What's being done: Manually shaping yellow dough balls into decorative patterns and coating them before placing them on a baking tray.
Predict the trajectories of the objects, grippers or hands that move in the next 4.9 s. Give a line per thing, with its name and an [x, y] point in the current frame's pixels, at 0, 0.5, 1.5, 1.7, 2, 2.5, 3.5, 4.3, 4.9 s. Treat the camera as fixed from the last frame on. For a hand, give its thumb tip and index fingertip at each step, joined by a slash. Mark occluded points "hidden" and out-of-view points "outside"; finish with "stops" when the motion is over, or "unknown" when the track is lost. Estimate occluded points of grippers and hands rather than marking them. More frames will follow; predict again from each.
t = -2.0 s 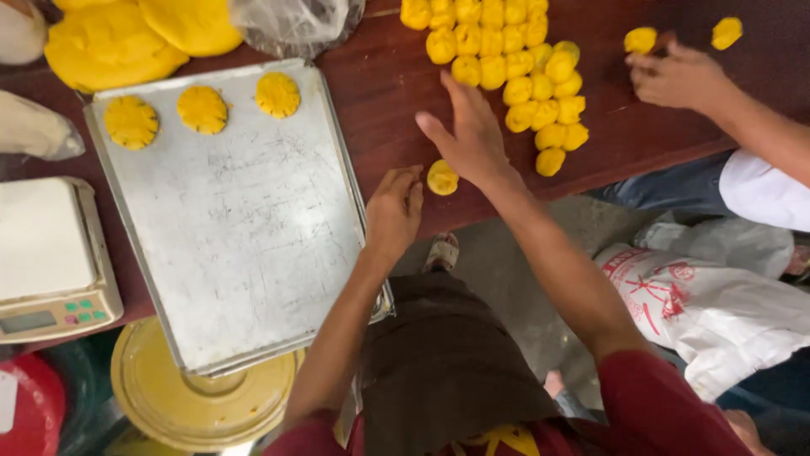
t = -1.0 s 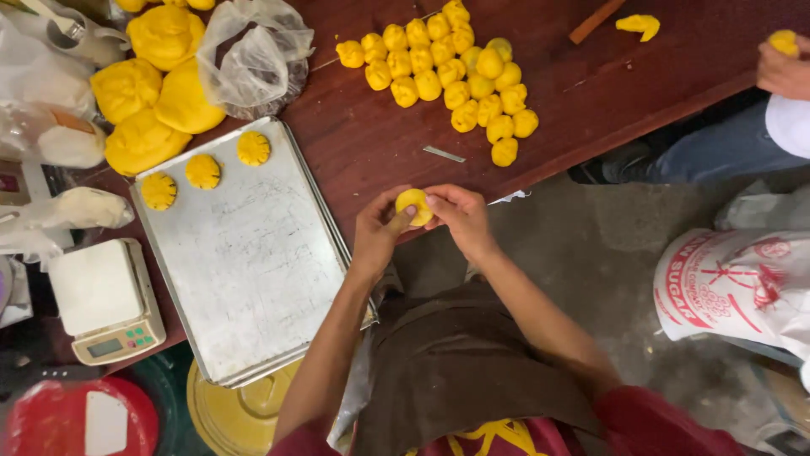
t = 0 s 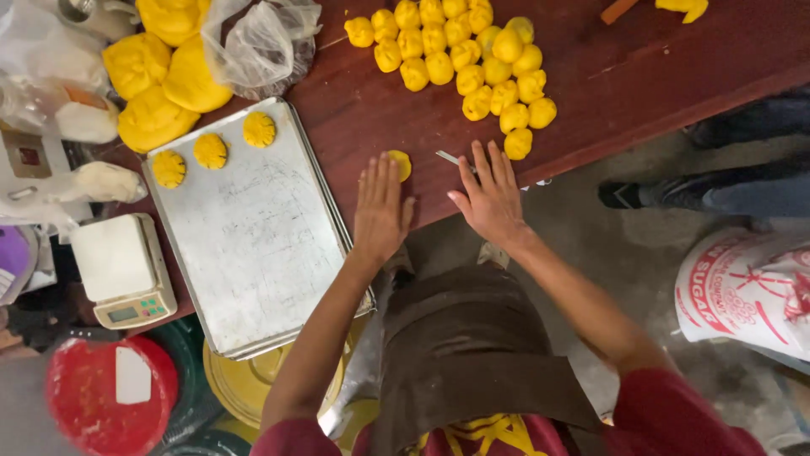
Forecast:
yellow dough piece: [396, 166] [371, 161] [408, 188] [389, 184] [384, 185] [413, 191] [378, 195] [381, 193] [401, 207]
thin metal blade: [454, 161] [450, 201] [439, 189] [432, 197] [437, 195] [445, 192] [463, 205] [461, 202] [445, 210]
left hand: [407, 197]/[389, 161] [412, 193]/[390, 150] [407, 189]/[408, 173] [391, 188]/[393, 172] [381, 185]/[390, 172] [419, 194]/[417, 175] [383, 204]/[389, 176] [382, 199]/[389, 175] [408, 209]/[406, 184]
right hand: [451, 195]/[462, 159] [452, 208]/[448, 196] [440, 199]/[435, 188] [421, 205]/[419, 199] [405, 205]/[399, 198] [448, 199]/[441, 196] [454, 201]/[449, 199] [450, 203]/[445, 201] [474, 204]/[470, 202]

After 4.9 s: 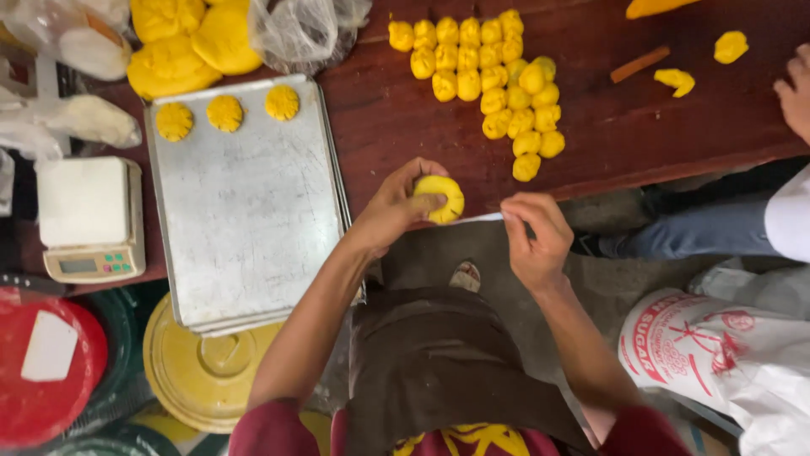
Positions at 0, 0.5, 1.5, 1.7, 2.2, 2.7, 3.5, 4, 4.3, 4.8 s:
yellow dough piece: [438, 199] [417, 210] [426, 214] [419, 215] [433, 209] [417, 207] [443, 177] [429, 186] [400, 198] [446, 296]
thin metal blade: [469, 213] [455, 217] [451, 219] [451, 219] [469, 221] hidden hidden [454, 153] stops
left hand: [446, 202]/[446, 179] [424, 213]/[430, 179] [433, 216]/[445, 191] [426, 221]/[437, 183] [443, 213]/[451, 188] [425, 211]/[438, 190] [436, 179]/[439, 156] [418, 187]/[425, 165] [386, 188]/[398, 178] [438, 287]/[452, 273]
right hand: [508, 207]/[508, 204] [458, 210]/[454, 207] [478, 220]/[477, 216] [455, 216]/[449, 214] [478, 215]/[477, 214] [468, 210]/[468, 208] [470, 160]/[476, 148] [438, 187]/[436, 174] [408, 201]/[409, 189] [447, 307]/[458, 296]

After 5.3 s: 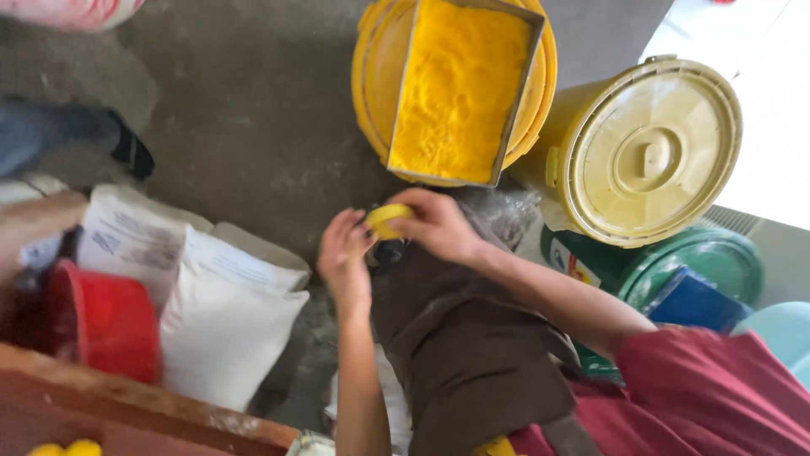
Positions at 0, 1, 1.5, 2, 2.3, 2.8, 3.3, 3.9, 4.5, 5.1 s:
yellow dough piece: [389, 222] [516, 218] [488, 197] [498, 176] [491, 170] [507, 83] hidden hidden [466, 122] [458, 134]
left hand: [356, 231]/[347, 212] [487, 122]/[500, 75] [471, 153]/[478, 129] [472, 111]/[475, 81] [485, 146]/[483, 111] [414, 124]/[411, 112] [401, 119]/[393, 109] [413, 115]/[405, 110] [438, 123]/[437, 111] [444, 154]/[432, 135]
right hand: [394, 224]/[388, 209] [535, 202]/[533, 199] [502, 179]/[501, 174] [502, 156]/[502, 153] [494, 148]/[494, 144] [489, 73]/[502, 57] [417, 112]/[434, 76] [424, 119]/[431, 85] [515, 74]/[458, 93] [449, 212]/[422, 174]

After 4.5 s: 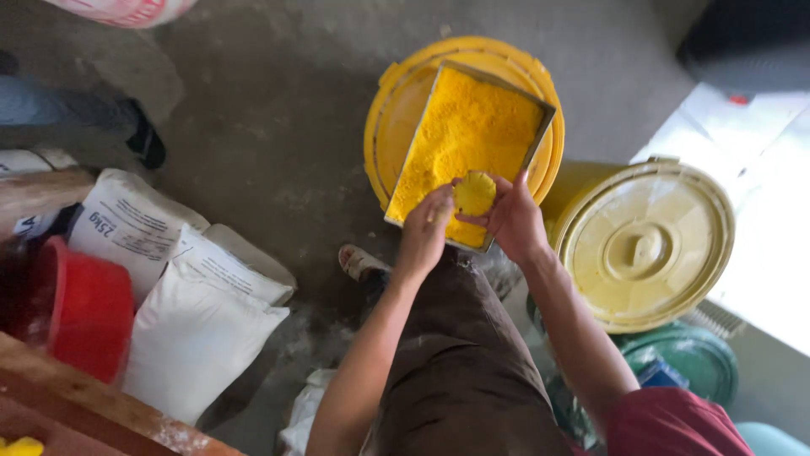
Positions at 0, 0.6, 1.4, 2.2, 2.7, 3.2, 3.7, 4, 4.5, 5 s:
yellow dough piece: [475, 194] [465, 208] outside outside stops
yellow dough piece: hidden hidden [16, 455] [16, 455] [5, 452] outside outside outside outside outside
left hand: [446, 200]/[447, 184] [445, 234]/[437, 213] outside outside outside outside outside outside outside outside
right hand: [527, 170]/[470, 174] [438, 298]/[419, 258] outside outside [158, 363]/[155, 359] outside outside outside outside outside

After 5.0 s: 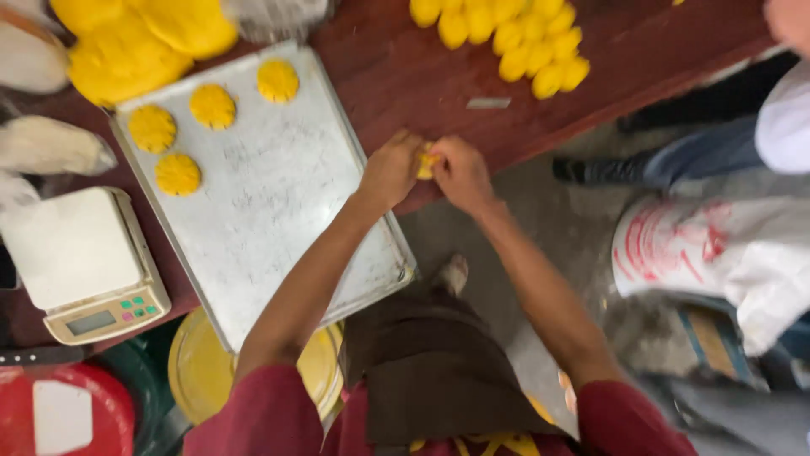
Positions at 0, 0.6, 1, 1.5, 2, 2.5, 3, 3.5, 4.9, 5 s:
yellow dough piece: [427, 162] [426, 158] [423, 151] [432, 158] [426, 156] [437, 159] [421, 151] [427, 156] [436, 144] [441, 140]
left hand: [417, 160]/[423, 149] [418, 156]/[422, 145] [416, 155]/[420, 144] [426, 162]/[435, 142] [422, 157]/[427, 146] [428, 154]/[429, 146] [415, 153]/[418, 139] [404, 167]/[409, 153] [456, 199]/[451, 149] [460, 201]/[457, 152]
right hand: [438, 163]/[436, 155] [435, 158]/[434, 148] [426, 159]/[426, 144] [440, 165]/[441, 141] [431, 162]/[433, 150] [446, 158]/[446, 152] [437, 156]/[439, 143] [424, 107]/[437, 86] [474, 159]/[482, 131] [467, 168]/[471, 142]

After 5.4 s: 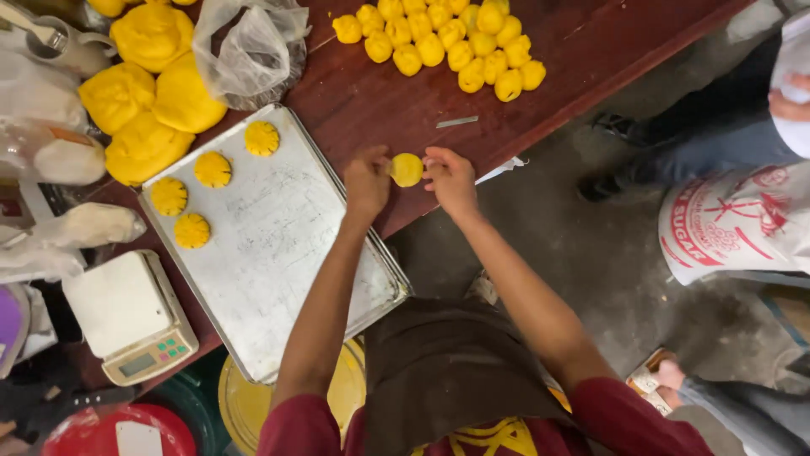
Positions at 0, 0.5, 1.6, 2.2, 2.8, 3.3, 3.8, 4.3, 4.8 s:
yellow dough piece: [406, 170] [399, 167] [412, 167] [405, 183] [431, 202] [393, 189] [427, 201] [414, 205] [393, 198]
thin metal blade: [457, 122] [457, 122] [457, 118] [456, 153] [454, 194] [441, 195] [456, 198] [468, 199] [452, 203]
left hand: [387, 165]/[387, 151] [389, 170]/[390, 150] [410, 172]/[400, 150] [397, 178]/[403, 172] [435, 202]/[429, 180] [395, 184]/[399, 162] [436, 201]/[436, 175] [422, 205]/[421, 176] [401, 197]/[405, 175]
right hand: [432, 159]/[428, 151] [420, 171]/[422, 152] [451, 151]/[455, 111] [466, 177]/[466, 175] [469, 192]/[453, 187] [430, 199]/[427, 191] [466, 202]/[461, 197] [475, 209]/[470, 206] [445, 206]/[443, 201]

